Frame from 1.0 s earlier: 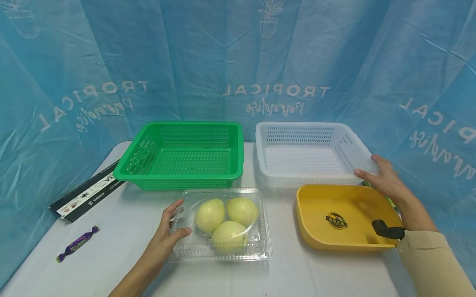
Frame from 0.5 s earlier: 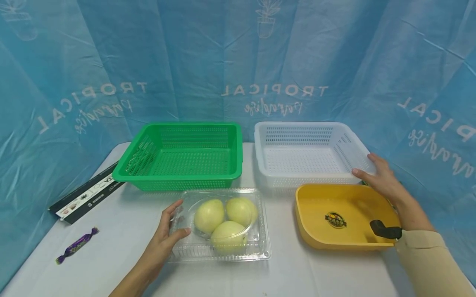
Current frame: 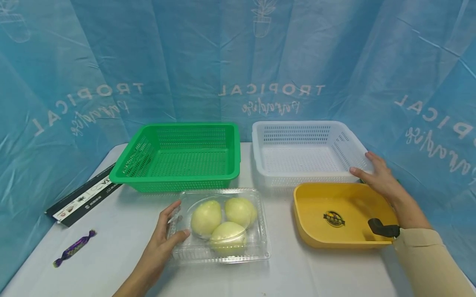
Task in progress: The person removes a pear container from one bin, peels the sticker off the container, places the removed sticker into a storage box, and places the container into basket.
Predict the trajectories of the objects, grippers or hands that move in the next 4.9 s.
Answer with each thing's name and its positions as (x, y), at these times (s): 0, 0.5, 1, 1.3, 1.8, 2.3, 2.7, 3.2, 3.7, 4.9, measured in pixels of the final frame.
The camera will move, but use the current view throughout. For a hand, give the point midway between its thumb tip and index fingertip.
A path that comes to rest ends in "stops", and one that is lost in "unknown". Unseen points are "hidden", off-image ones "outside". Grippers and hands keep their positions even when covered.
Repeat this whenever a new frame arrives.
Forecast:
clear plastic container of pears: (219, 226) (222, 228) (222, 228) (222, 227) (227, 219) (242, 199) (253, 180) (266, 161) (276, 151) (296, 143)
left hand: (180, 213) (183, 214) (182, 212) (183, 211) (182, 201) (193, 182) (206, 164) (224, 146) (237, 135) (264, 124)

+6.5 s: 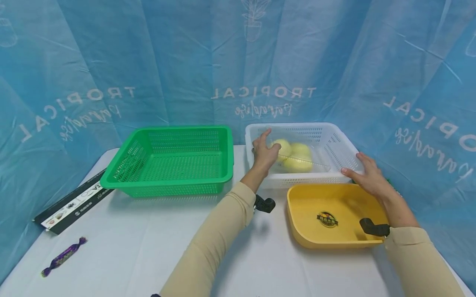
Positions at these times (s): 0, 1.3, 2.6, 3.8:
left hand: (269, 137) (272, 145) (269, 141) (267, 153)

